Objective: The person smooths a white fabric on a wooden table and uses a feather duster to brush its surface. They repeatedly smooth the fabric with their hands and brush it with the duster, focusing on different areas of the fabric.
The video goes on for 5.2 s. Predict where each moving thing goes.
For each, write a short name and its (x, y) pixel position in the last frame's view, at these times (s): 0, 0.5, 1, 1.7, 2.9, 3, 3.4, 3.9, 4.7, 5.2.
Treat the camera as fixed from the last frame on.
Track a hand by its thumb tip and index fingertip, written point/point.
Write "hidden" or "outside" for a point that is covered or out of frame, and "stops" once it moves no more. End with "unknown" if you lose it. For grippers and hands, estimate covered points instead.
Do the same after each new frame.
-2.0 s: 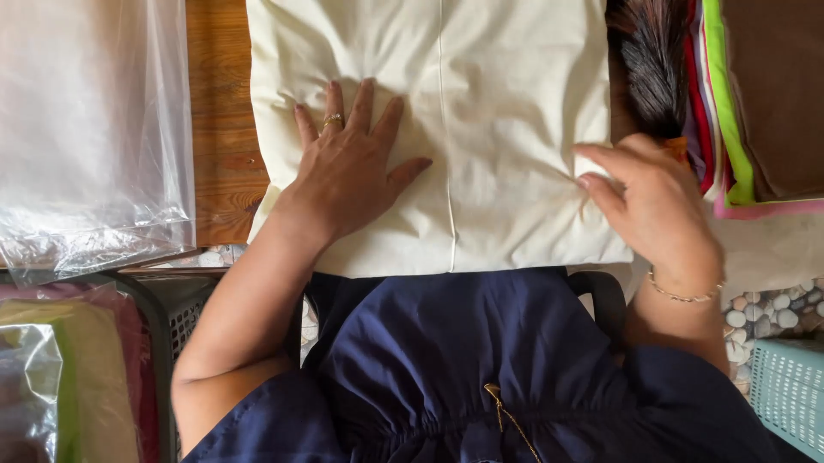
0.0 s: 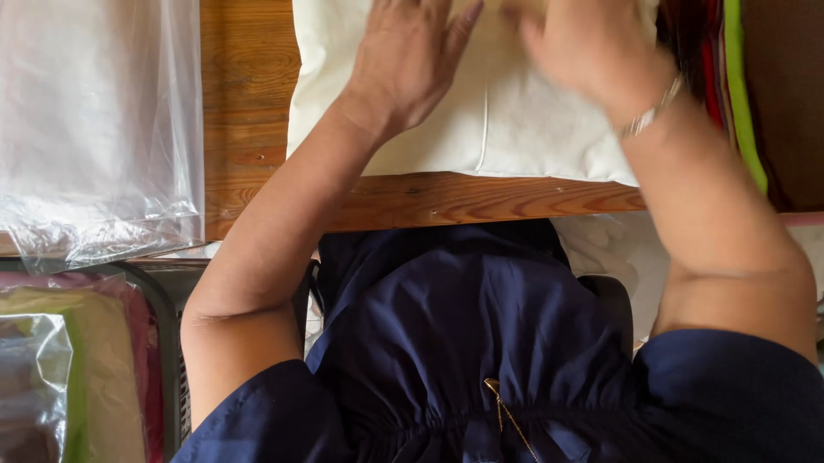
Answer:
cream-white fabric cushion: hidden (477, 62) (478, 67) (475, 71) (479, 67) (479, 67) (472, 66) (471, 60) (451, 57) (451, 57)
feather duster with orange handle: (685, 77) (685, 77) (685, 77) (685, 77) (685, 77) (685, 77) (685, 77) (685, 77) (703, 78) (597, 94)

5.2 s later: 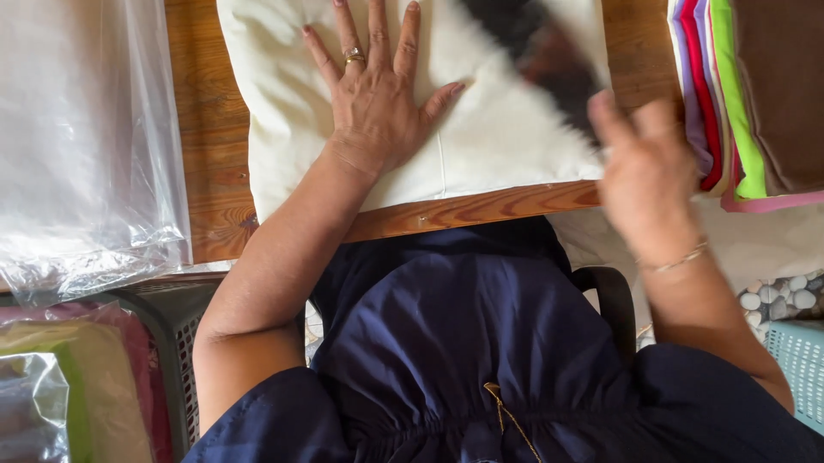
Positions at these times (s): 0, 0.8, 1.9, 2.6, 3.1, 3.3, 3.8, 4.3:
cream-white fabric cushion: (422, 71) (422, 71) (422, 71) (422, 71) (422, 71) (422, 71) (420, 86) (417, 110)
feather duster with orange handle: (573, 87) (680, 48) (655, 39) (673, 87) stops
left hand: (466, 84)/(414, 2) (468, 103)/(424, 14) (466, 101)/(424, 10) (467, 102)/(422, 12) (465, 103)/(422, 13) (466, 103)/(422, 12) (457, 143)/(424, 75) outside
right hand: (626, 147)/(594, 100) (698, 80)/(690, 20) (622, 75)/(640, 31) (515, 100)/(521, 60) (520, 119)/(536, 69) (518, 118)/(534, 66) (544, 161)/(540, 152) (456, 103)/(456, 28)

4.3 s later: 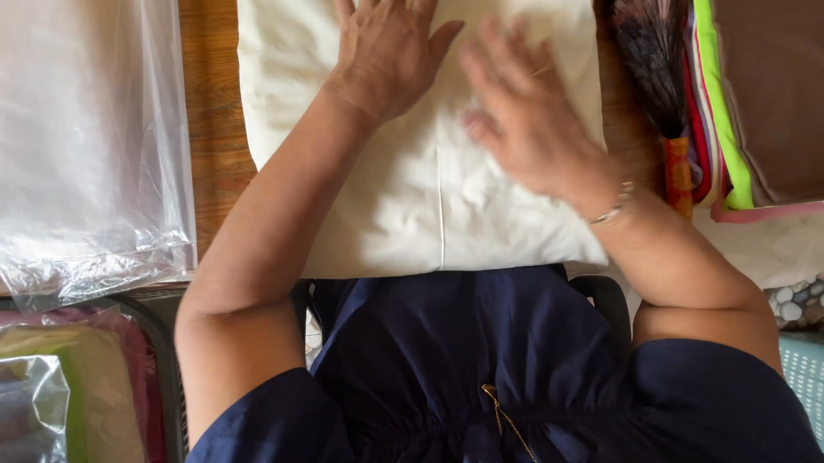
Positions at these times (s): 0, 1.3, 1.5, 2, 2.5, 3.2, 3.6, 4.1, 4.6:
cream-white fabric cushion: (425, 122) (421, 108) stops
left hand: (459, 20)/outside (440, 41)/outside (445, 40)/outside (442, 44)/outside stops
right hand: (463, 116)/(464, 46) outside outside (539, 13)/(500, 4) (495, 17)/(472, 13) outside (443, 46)/(432, 30) outside (479, 29)/(473, 11)

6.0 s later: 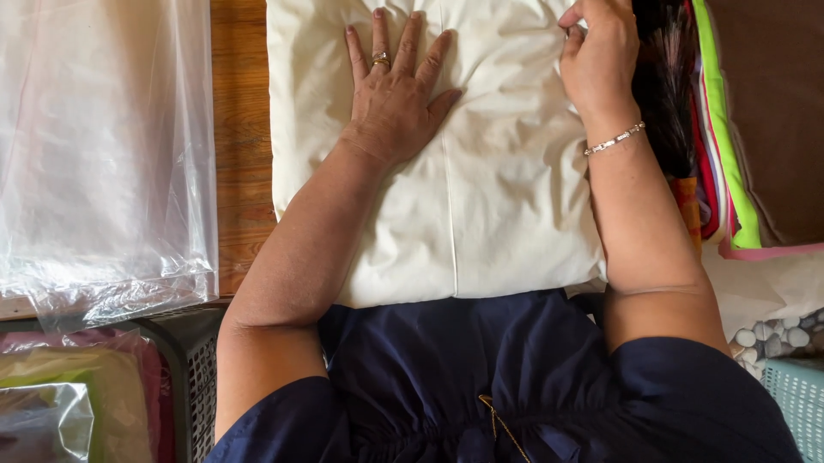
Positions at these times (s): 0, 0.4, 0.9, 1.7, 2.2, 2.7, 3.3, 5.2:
left hand: (462, 90)/(447, 30) (461, 90)/(445, 27) (454, 83)/(434, 24) (380, 53)/(372, 23) (379, 62)/(377, 32) (422, 59)/(387, 8) (410, 48)/outside (383, 114)/(342, 85)
right hand: (580, 32)/(568, 24) (551, 11)/outside (553, 46)/(560, 23) (546, 32)/(568, 6) (548, 31)/(567, 12) unknown

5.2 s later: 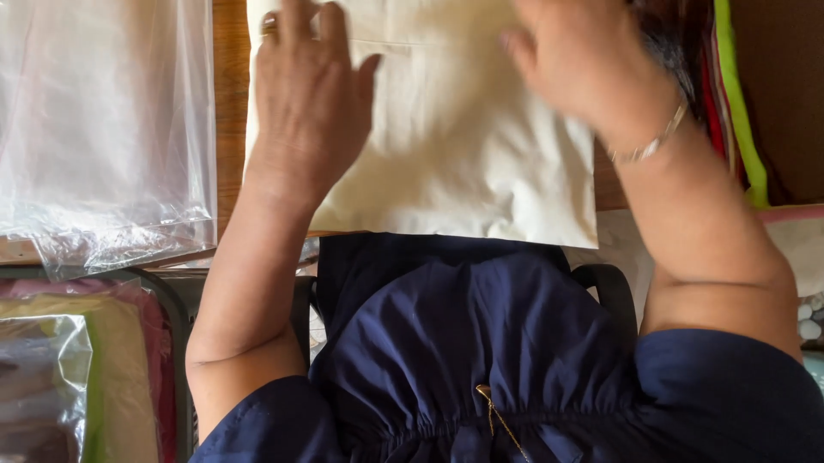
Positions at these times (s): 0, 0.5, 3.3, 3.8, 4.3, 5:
cream-white fabric cushion: (425, 96) (436, 89) (408, 98) (411, 98) (411, 98) (407, 93)
left hand: (377, 57)/(335, 23) (469, 88)/(432, 26) (462, 51)/(460, 3) (463, 47)/outside (462, 52)/(458, 0) (463, 26)/outside
right hand: (508, 37)/(518, 9) (490, 180)/(498, 156) outside unknown

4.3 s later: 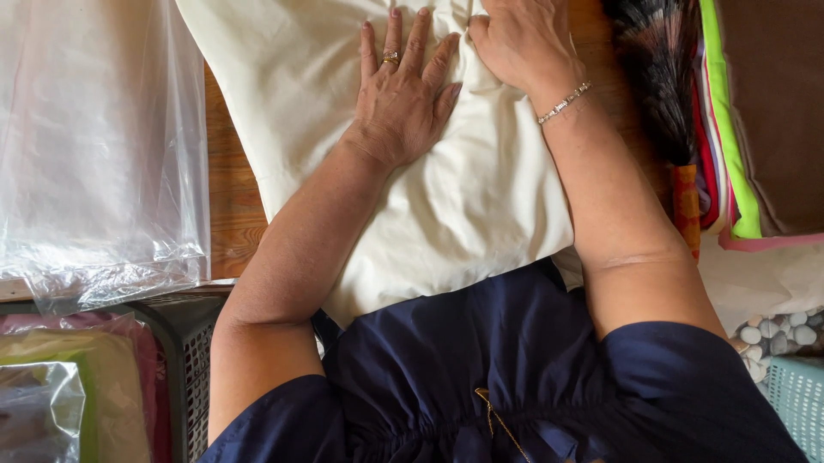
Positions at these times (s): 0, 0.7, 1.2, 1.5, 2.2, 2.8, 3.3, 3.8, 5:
left hand: (458, 86)/(454, 35) (458, 64)/outside (459, 66)/outside (463, 69)/(420, 1) (465, 85)/(432, 14) (467, 87)/(429, 16) (467, 89)/(433, 14) (467, 90)/(441, 28) (436, 55)/(408, 13)
right hand: (480, 17)/(489, 13) (485, 50)/(482, 54) (471, 47)/(476, 41) (476, 64)/(486, 74) (507, 15)/(518, 30) (487, 36)/(502, 50) (508, 24)/(522, 26) unknown

